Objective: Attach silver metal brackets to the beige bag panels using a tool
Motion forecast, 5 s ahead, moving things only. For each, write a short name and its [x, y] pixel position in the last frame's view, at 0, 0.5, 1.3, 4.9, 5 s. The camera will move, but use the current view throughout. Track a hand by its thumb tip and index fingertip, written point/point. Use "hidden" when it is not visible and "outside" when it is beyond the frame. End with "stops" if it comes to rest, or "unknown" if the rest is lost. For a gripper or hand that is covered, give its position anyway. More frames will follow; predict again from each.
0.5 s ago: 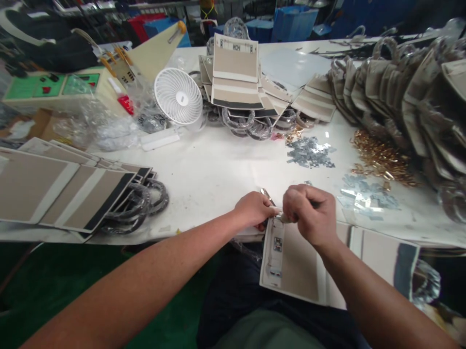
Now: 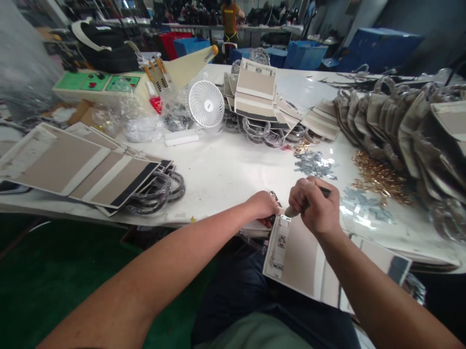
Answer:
tape-wrapped hand tool: [304, 203] [287, 199] [298, 203] hidden hidden
right hand: [299, 181]/[307, 203] [272, 193]/[283, 209] [291, 186]/[302, 206] unknown

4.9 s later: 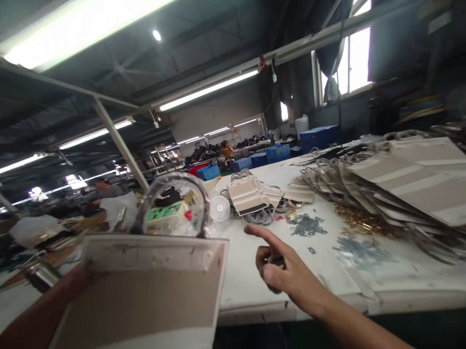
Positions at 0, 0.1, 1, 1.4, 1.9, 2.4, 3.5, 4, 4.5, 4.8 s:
beige bag panel with handles: hidden [194, 332] [272, 307] [274, 308] [275, 315] [275, 314] [271, 316] stops
tape-wrapped hand tool: [274, 262] [282, 286] hidden hidden [363, 290] [366, 292] hidden hidden [346, 258] [352, 280]
small square silver plate: [312, 250] [312, 250] [312, 250] [312, 250] [312, 250] [312, 250] [314, 246] [315, 249] [314, 251] [315, 270]
right hand: [260, 273]/[247, 234] [272, 313]/[249, 268] [331, 329]/outside [330, 291]/[324, 281] [316, 283]/[311, 276] [316, 283]/[310, 274] [314, 247]/[315, 245] [316, 248]/[314, 247] [315, 249]/[313, 249] [314, 268]/[316, 271]

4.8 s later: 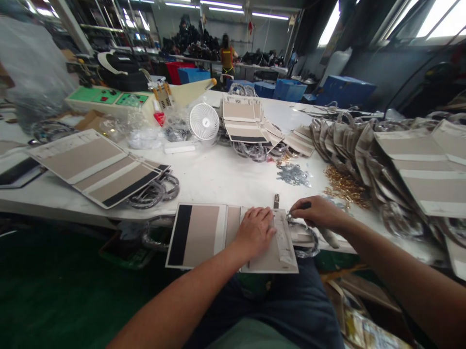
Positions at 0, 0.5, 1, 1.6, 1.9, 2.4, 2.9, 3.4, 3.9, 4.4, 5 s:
tape-wrapped hand tool: [325, 232] [316, 252] [331, 241] [345, 231] [346, 230] [316, 236] [313, 241] stops
small square silver plate: [289, 214] [282, 232] [282, 234] stops
narrow silver bracket: hidden hidden hidden hidden [317, 205] [289, 211] [278, 215] stops
left hand: [275, 229]/[275, 214] [274, 228]/[274, 214] [273, 227]/[274, 213] [272, 226]/[275, 213] [272, 227]/[274, 213] [272, 227]/[274, 212] [273, 228]/[273, 212] [277, 218]/[276, 215] stops
right hand: [292, 214]/[290, 215] [285, 232]/[281, 234] [285, 230]/[281, 230] [316, 212]/[311, 207] [321, 207]/[318, 208] [293, 208]/[293, 212] [281, 214]/[285, 221] [281, 214]/[282, 220] stops

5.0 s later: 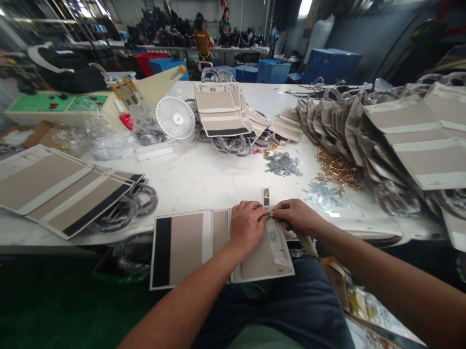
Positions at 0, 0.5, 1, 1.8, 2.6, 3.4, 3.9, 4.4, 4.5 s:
tape-wrapped hand tool: [306, 240] [307, 241] [307, 241] [307, 242] [306, 242] [290, 200] [283, 204] stops
left hand: [268, 216]/[270, 214] [270, 216]/[271, 214] [271, 216]/[271, 213] [270, 218]/[271, 215] [270, 218]/[271, 214] [269, 216]/[270, 215] [264, 213]/[265, 206] [268, 211]/[258, 213] [268, 211]/[258, 213]
right hand: [275, 214]/[275, 217] [278, 216]/[275, 220] [277, 216]/[278, 221] [277, 216]/[275, 222] [277, 216]/[276, 217] [310, 170]/[305, 187] [283, 190]/[286, 209] [293, 186]/[294, 206] [290, 181]/[293, 203]

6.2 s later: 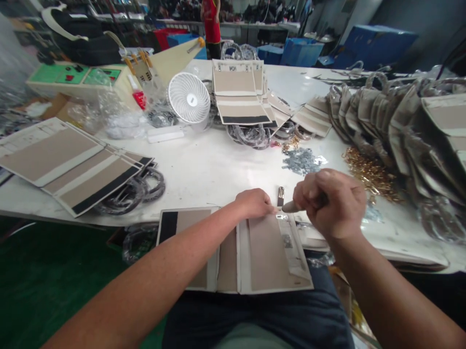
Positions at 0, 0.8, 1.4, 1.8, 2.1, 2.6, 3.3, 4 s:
tape-wrapped hand tool: [303, 204] [306, 218] [309, 228] [321, 243] [320, 240] [315, 236] [281, 234] [299, 254]
left hand: [276, 213]/[268, 215] [276, 209]/[268, 214] [279, 292]/[289, 249] [280, 294]/[293, 251] [279, 293]/[293, 251] [278, 294]/[294, 251] stops

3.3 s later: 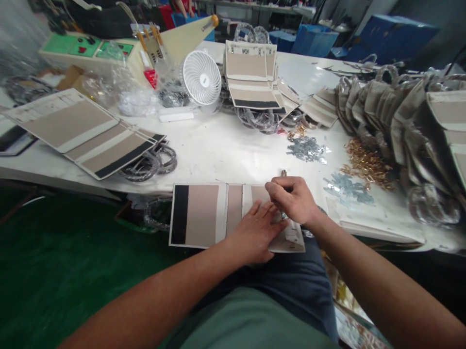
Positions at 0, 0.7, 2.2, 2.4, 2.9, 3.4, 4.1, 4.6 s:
beige bag panel with handles: [234, 216] [235, 219] hidden hidden [344, 273] [326, 234] [335, 230] [333, 231]
tape-wrapped hand tool: [284, 197] [299, 209] hidden hidden hidden hidden [305, 206] [296, 200]
small square silver plate: [286, 215] [286, 215] hidden hidden [291, 243] [276, 219] stops
right hand: [267, 185]/[279, 204] [312, 178]/[312, 203] unknown

